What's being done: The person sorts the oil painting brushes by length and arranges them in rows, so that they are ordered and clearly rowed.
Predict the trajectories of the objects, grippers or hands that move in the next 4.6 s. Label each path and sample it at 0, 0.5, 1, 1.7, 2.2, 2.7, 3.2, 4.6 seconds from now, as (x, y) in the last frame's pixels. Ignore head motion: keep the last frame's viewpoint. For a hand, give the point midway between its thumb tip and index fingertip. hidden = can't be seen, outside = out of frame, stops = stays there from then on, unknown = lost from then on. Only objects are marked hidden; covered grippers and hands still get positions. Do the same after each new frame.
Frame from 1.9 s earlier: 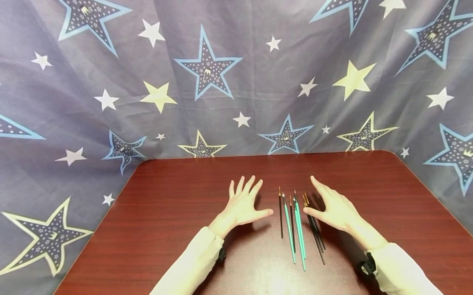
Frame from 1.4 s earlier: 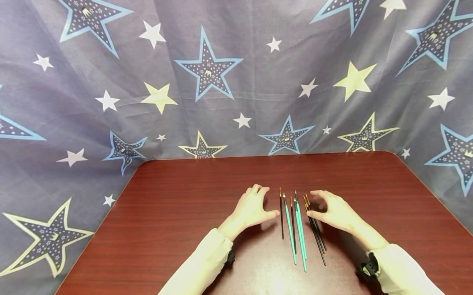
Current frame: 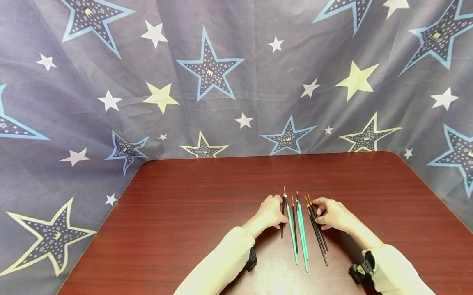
short black paintbrush: (283, 213) (282, 213) (280, 212) (278, 209) (270, 200) (257, 190) (248, 184) (230, 177)
left hand: (279, 211) (278, 210) (276, 209) (274, 207) (266, 197) (253, 186) (244, 181) (226, 176)

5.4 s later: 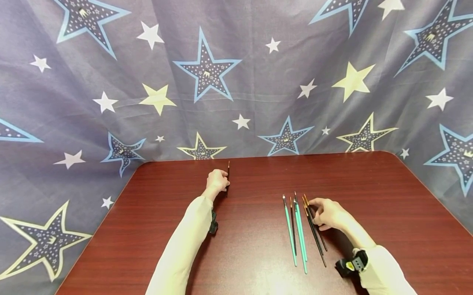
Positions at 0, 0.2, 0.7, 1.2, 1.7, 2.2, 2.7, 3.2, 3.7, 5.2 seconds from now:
left hand: (224, 177) (224, 178) (224, 179) (225, 178) (227, 179) (243, 185) (259, 196) (275, 209) (282, 211) (282, 213)

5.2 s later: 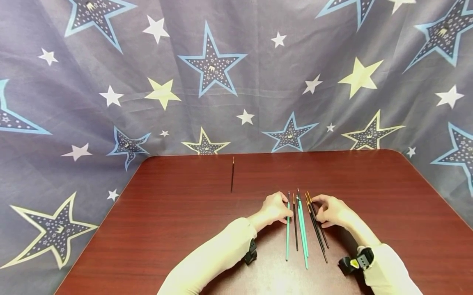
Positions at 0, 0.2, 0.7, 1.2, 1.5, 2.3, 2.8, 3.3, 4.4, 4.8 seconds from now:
teal paintbrush: (287, 226) (286, 226) (283, 225) (283, 223) (280, 221) (262, 221) (249, 222) (236, 224) (227, 228) (228, 228)
left hand: (284, 209) (283, 208) (282, 206) (281, 205) (279, 202) (259, 200) (245, 202) (232, 205) (224, 211) (225, 210)

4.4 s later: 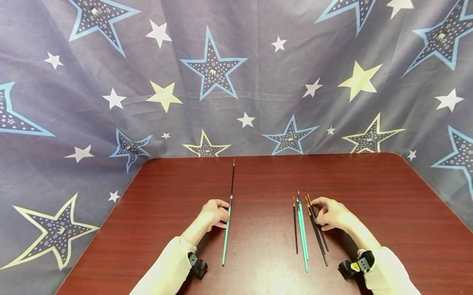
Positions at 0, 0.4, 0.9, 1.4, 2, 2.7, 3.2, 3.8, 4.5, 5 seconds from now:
left hand: (224, 213) (225, 212) (224, 213) (225, 211) (245, 207) (273, 208) (287, 210) stops

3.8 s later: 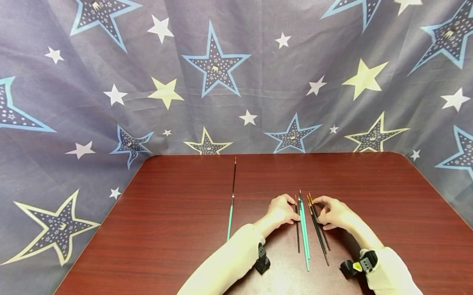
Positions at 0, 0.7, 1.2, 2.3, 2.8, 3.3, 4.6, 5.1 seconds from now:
thin dark paintbrush: (297, 224) (293, 223) (291, 223) (283, 213) (268, 200) (258, 188) (244, 173) (241, 172)
left hand: (293, 211) (290, 211) (290, 211) (280, 200) (266, 186) (255, 177) (238, 165) (236, 165)

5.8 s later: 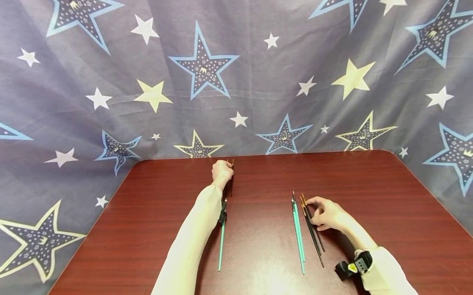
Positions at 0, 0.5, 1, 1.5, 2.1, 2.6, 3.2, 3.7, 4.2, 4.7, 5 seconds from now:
left hand: (227, 169) (228, 170) (226, 166) (230, 169) (241, 182) (261, 195) (284, 210) stops

